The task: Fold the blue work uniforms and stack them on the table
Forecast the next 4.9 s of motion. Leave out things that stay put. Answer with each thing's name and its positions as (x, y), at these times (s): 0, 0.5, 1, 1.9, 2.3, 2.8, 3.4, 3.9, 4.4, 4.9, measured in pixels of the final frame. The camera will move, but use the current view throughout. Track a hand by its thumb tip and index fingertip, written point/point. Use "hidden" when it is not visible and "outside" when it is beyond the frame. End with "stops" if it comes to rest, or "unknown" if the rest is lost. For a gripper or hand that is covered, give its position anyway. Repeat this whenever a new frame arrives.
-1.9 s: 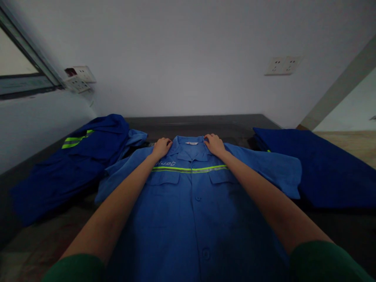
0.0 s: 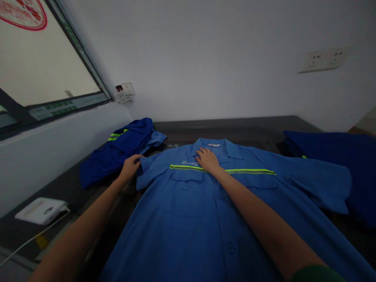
left hand: (141, 161)/(145, 159) (138, 155)/(139, 152) (143, 155)/(140, 150) (141, 156)/(143, 153) (163, 157)/(165, 153) (163, 157)/(160, 153) (192, 152)/(192, 147) unknown
right hand: (197, 157)/(196, 151) (197, 157)/(196, 150) (198, 152)/(198, 146) (201, 142)/(198, 138) (193, 156)/(194, 149) (193, 162)/(193, 153) (236, 160)/(236, 152) (232, 159)/(235, 150) (349, 177)/(346, 171) (335, 204)/(342, 182)

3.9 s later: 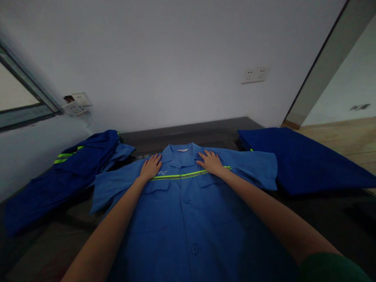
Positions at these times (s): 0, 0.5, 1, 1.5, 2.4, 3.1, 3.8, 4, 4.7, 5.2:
right hand: (196, 162)/(199, 153) (273, 162)/(272, 158) (265, 185)/(269, 167) (282, 177)/(283, 169) (262, 157)/(262, 152) (272, 155)/(265, 154) (242, 165)/(240, 157) (243, 166)/(240, 157) (190, 153)/(186, 151) (166, 149)/(162, 147)

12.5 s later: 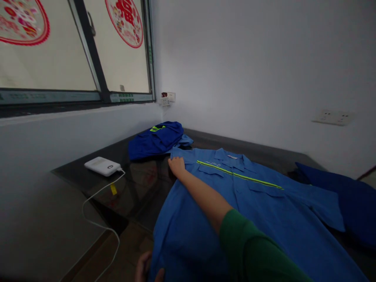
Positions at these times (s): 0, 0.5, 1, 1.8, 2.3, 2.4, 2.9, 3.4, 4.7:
light blue short-sleeved work shirt: (238, 210) (249, 222) (274, 233) (277, 239) (280, 245) (278, 245) (283, 247) (273, 244) (278, 243)
right hand: (172, 163)/(170, 162) (223, 152)/(220, 147) (243, 175)/(243, 163) outside outside outside outside (249, 240)/(247, 220) outside

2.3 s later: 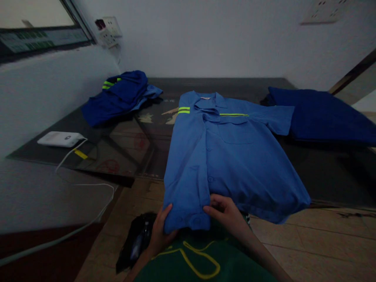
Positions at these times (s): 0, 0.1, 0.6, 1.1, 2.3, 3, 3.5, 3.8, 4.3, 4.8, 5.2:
light blue short-sleeved work shirt: (222, 154) (222, 154) (223, 153) (221, 155) (224, 153) (220, 140) (214, 130) stops
left hand: (177, 221)/(171, 205) (174, 221)/(171, 209) (172, 204)/(164, 195) (168, 223)/(169, 207) (191, 145)/(191, 135) (195, 110)/(192, 105) (188, 97)/(188, 92) (189, 89)/(189, 92) (193, 95)/(192, 97) (184, 88)/(188, 88) (185, 95)/(186, 95)
right hand: (201, 206)/(201, 209) (203, 206)/(203, 212) (210, 186)/(208, 195) (205, 158)/(206, 146) (200, 204)/(195, 200) (211, 125)/(206, 128) (208, 103)/(205, 96) (218, 97)/(217, 93) (218, 110)/(213, 105) (221, 116)/(216, 110) (208, 118)/(208, 113)

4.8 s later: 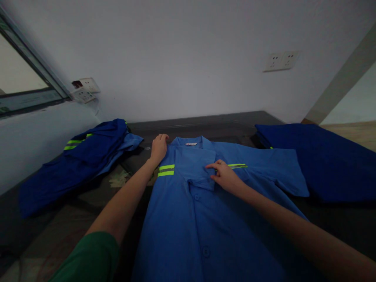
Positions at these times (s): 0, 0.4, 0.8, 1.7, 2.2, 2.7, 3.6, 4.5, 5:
light blue short-sleeved work shirt: (209, 201) (208, 202) (209, 203) (208, 210) (209, 209) (210, 210) (218, 212) stops
left hand: (164, 140)/(169, 139) (167, 146)/(168, 146) (170, 146)/(171, 142) (189, 189)/(192, 185) (188, 184)/(188, 180) (189, 183)/(190, 183) (194, 200)/(194, 186) (190, 201)/(191, 183) (195, 206)/(194, 188)
right hand: (213, 175)/(206, 167) (198, 187)/(196, 177) (200, 188)/(199, 185) (206, 182)/(202, 185) (196, 191)/(195, 190) (199, 194)/(191, 192) (205, 202)/(197, 195) (229, 224)/(219, 207) outside/(320, 276)

